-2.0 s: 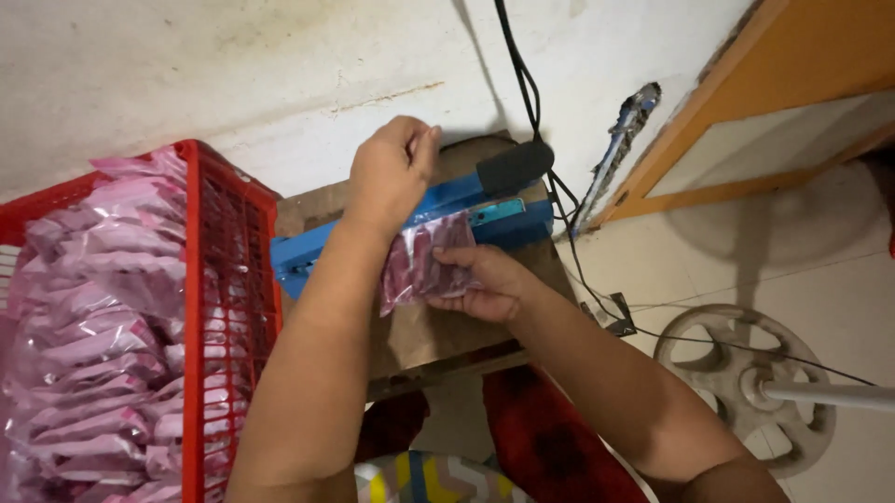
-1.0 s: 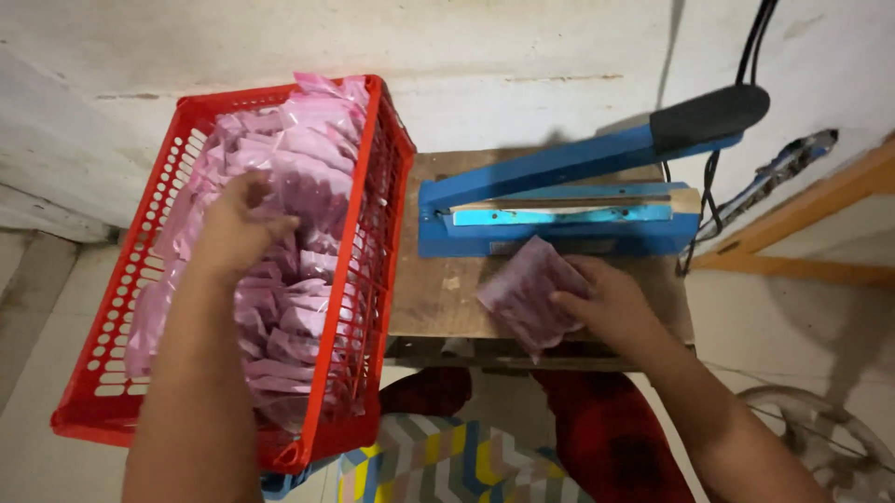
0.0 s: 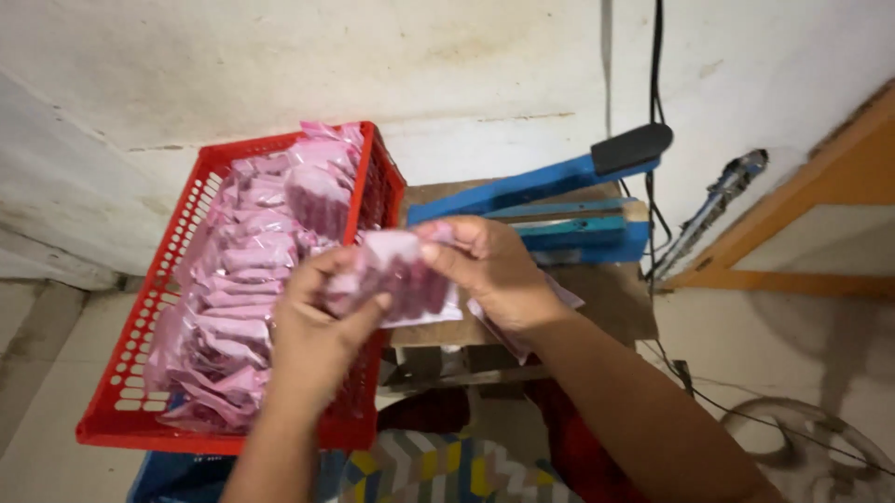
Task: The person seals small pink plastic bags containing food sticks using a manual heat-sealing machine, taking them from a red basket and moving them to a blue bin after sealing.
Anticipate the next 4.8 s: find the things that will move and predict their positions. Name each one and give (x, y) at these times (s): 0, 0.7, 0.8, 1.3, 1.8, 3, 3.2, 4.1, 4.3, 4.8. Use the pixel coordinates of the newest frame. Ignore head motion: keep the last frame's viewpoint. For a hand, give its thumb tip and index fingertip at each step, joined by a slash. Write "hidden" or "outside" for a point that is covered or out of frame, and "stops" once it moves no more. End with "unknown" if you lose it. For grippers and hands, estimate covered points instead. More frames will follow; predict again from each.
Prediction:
blue heat sealer lever with black grip: (538, 183) (538, 183) (538, 183) (538, 183) (538, 183) (544, 192) (535, 207) (541, 180) stops
pink bag of food sticks: (399, 279) (592, 356) (593, 351) (545, 255) (536, 238) (535, 241) (538, 246) (533, 237) (530, 241) (502, 291)
left hand: (395, 301)/(360, 259) (510, 324)/(513, 320) (530, 319)/(532, 316) (486, 231)/(490, 240) (528, 153)/(513, 152) (562, 160)/(555, 154) (561, 174)/(557, 173) (443, 98)/(444, 79) (295, 130)/(288, 100) (321, 216)/(284, 184)
right hand: (420, 253)/(411, 230) (675, 395)/(556, 317) (620, 402)/(560, 345) (553, 266)/(549, 260) (538, 237)/(528, 241) (538, 238)/(527, 245) (539, 235)/(526, 245) (540, 239)/(531, 237) (528, 245)/(527, 240) (519, 306)/(513, 267)

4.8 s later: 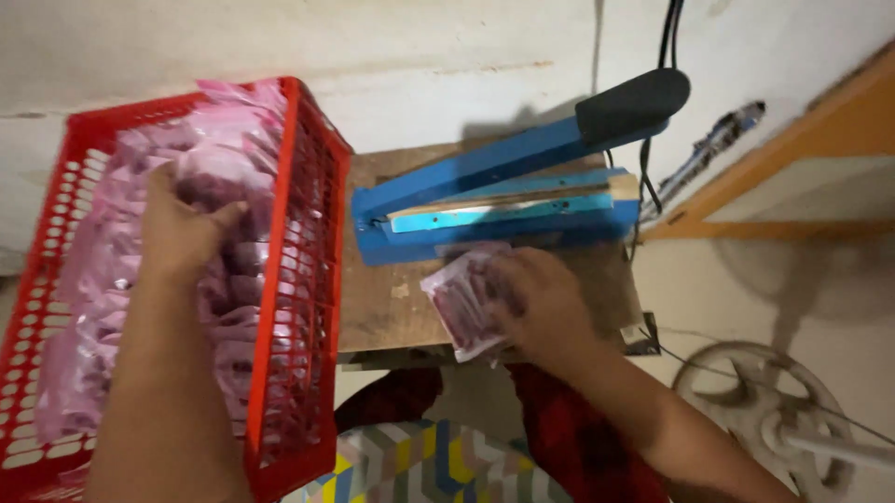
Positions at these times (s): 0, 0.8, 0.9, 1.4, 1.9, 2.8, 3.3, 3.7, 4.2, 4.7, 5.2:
blue heat sealer lever with black grip: (520, 152) (520, 152) (520, 152) (520, 152) (520, 152) (520, 152) (520, 152) (520, 158) (501, 191) (514, 177) (506, 188)
pink bag of food sticks: (474, 300) (509, 295) stops
pink bag of food sticks: (221, 186) (304, 202) (396, 255) (510, 302) (526, 307) (544, 306) (491, 234) (495, 234) (500, 248) (496, 237) (503, 244)
left hand: (242, 204)/(185, 164) (315, 238)/(284, 186) (414, 284)/(407, 254) (452, 292)/(450, 283) (470, 318)/(468, 313) (515, 298)/(514, 292) (421, 227)/(410, 223) (536, 104)/(506, 109) (550, 143)/(516, 158) (538, 131)/(523, 134) (530, 146)/(523, 136)
right hand: (495, 308)/(487, 263) (479, 277)/(472, 210) (483, 275)/(466, 226) (576, 263)/(544, 265) (607, 279)/(567, 271) (547, 340)/(537, 303) (498, 231)/(487, 230) (504, 229)/(488, 230) (500, 232)/(487, 233) (501, 229)/(490, 233) (500, 225)/(488, 232)

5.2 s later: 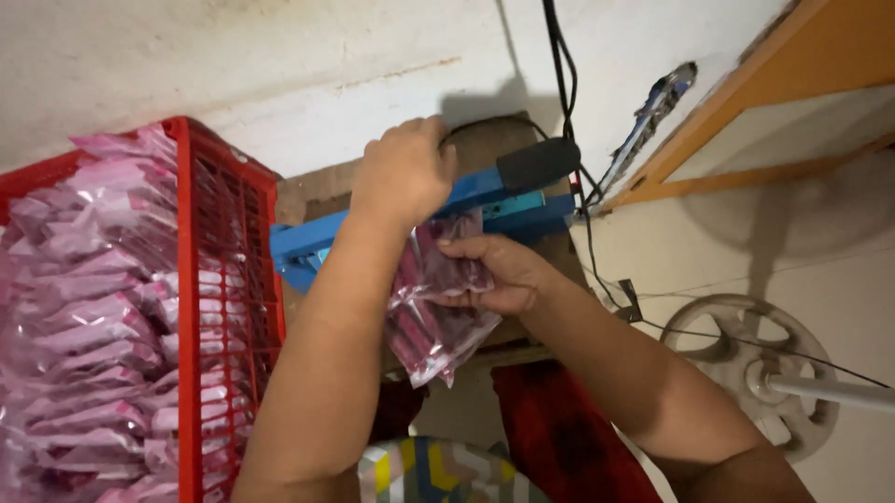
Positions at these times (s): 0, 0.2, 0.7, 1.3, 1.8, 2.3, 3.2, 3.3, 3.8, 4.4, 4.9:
blue heat sealer lever with black grip: (431, 200) (429, 199) (424, 181) (424, 181) (424, 181) (424, 181) (424, 181) (424, 181) (424, 181) (424, 181) (436, 208)
pink bag of food sticks: (439, 258) (438, 261) (426, 245) (404, 318) (390, 335) (426, 343) stops
pink bag of food sticks: hidden hidden (111, 248) (128, 235) (119, 251) (228, 305) (495, 443) (500, 403) (449, 275) (432, 255) (445, 269)
left hand: (449, 150)/(444, 138) (444, 148)/(440, 138) (390, 92)/(376, 93) (159, 257)/(79, 236) (157, 257)/(111, 247) (227, 341)/(185, 261) (440, 407)/(437, 386) (443, 375)/(442, 359) (392, 251)/(394, 242) (372, 168)/(354, 164) (465, 153)/(436, 162)
right hand: (432, 239)/(426, 245) (433, 241)/(428, 245) (440, 246)/(431, 239) (417, 328)/(424, 288) (405, 308)/(403, 266) (291, 320)/(286, 238) outside/(470, 456) (520, 484)/(487, 406) (456, 284)/(446, 270) (438, 244)/(426, 243) (438, 242)/(427, 238)

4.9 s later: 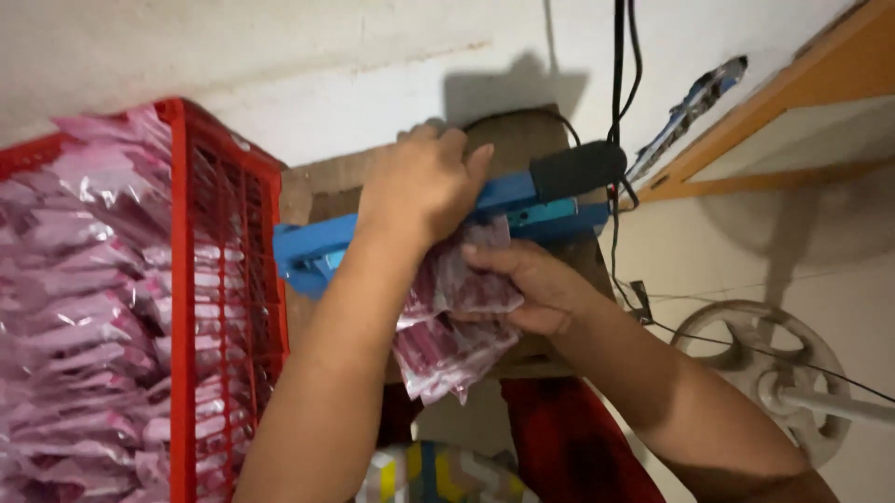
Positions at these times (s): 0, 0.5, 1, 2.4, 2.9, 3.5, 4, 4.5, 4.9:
pink bag of food sticks: (461, 272) (449, 249) (454, 262) (446, 271) (438, 328) (453, 352) stops
pink bag of food sticks: hidden hidden hidden (112, 206) (129, 210) (17, 260) (441, 401) (547, 466) (492, 307)
left hand: (490, 145)/(456, 152) (485, 145)/(462, 138) (481, 142)/(475, 125) (93, 258)/(19, 231) (173, 232)/(128, 220) (40, 291)/outside (354, 375)/(340, 368) (460, 408)/(446, 408) (412, 264)/(418, 271)
right hand: (455, 243)/(441, 236) (456, 243)/(445, 237) (458, 248)/(446, 239) (435, 306)/(447, 305) (432, 348)/(425, 313) (394, 371)/(379, 299) (481, 331)/(482, 345) (555, 493)/(532, 431) (509, 331)/(504, 302)

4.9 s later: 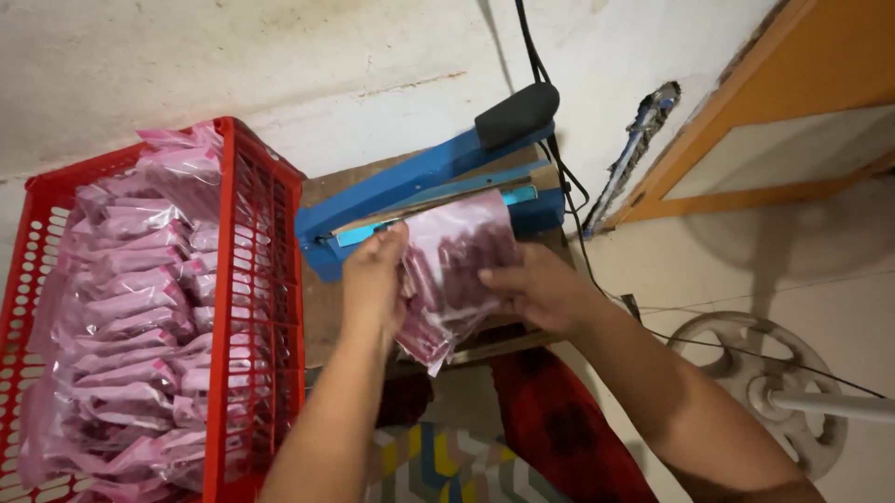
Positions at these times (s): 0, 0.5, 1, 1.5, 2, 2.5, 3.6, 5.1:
blue heat sealer lever with black grip: (431, 166) (431, 166) (437, 193) (437, 189) (443, 186) (439, 190) (429, 162) (429, 162)
pink bag of food sticks: (460, 258) (440, 231) (447, 247) (446, 239) (448, 238) (452, 243) (442, 289) hidden
left hand: (401, 230)/(406, 238) (369, 227)/(353, 225) (472, 140)/(453, 150) (469, 146)/(452, 152) (456, 135)/(457, 125) (453, 142)/(452, 135) (402, 323)/(380, 313) outside
right hand: (473, 275)/(471, 257) (452, 235)/(450, 227) (457, 239)/(453, 232) (453, 226)/(456, 226) (456, 227)/(454, 225) (458, 229)/(458, 228) (456, 278)/(463, 257) outside

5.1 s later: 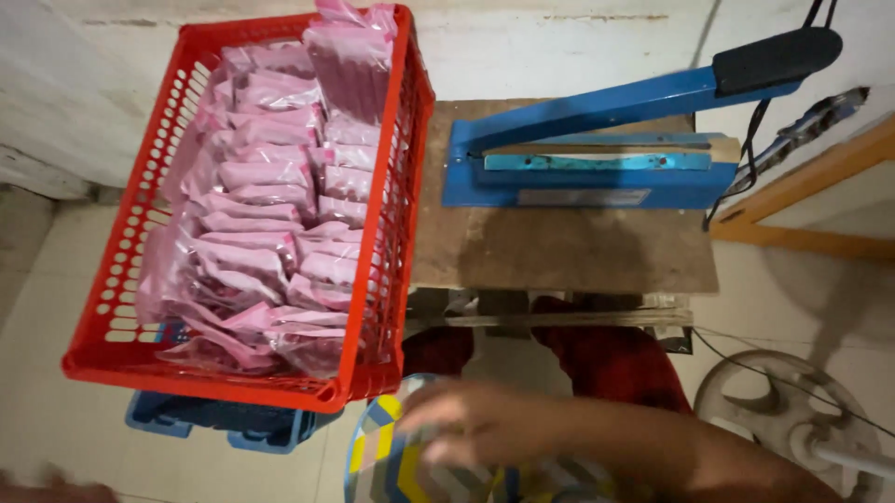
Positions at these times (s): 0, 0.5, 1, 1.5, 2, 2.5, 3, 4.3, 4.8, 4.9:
blue heat sealer lever with black grip: (643, 98) (643, 98) (643, 98) (643, 98) (643, 98) (643, 98) (643, 98) (643, 98) (642, 104) (616, 126)
pink bag of food sticks: (350, 73) (350, 73) (359, 64) (335, 61) (606, 250) (634, 228) (647, 251) (591, 173) (594, 176) (594, 185)
left hand: (189, 479)/(151, 436) (338, 71)/(346, 14) (352, 60)/(348, 69) (264, 27)/(267, 20) (571, 229)/(609, 200) (598, 255)/(582, 220) (590, 234)/(592, 240) (545, 172)/(524, 150) (697, 56)/(645, 66) (686, 91)/(632, 103)
right hand: (431, 458)/(398, 431) (576, 345)/(554, 330) (576, 332)/(552, 321) (583, 283)/(559, 245) (597, 286)/(598, 276) (672, 219)/(637, 219) (741, 215)/(709, 223) (607, 172)/(588, 182) stops

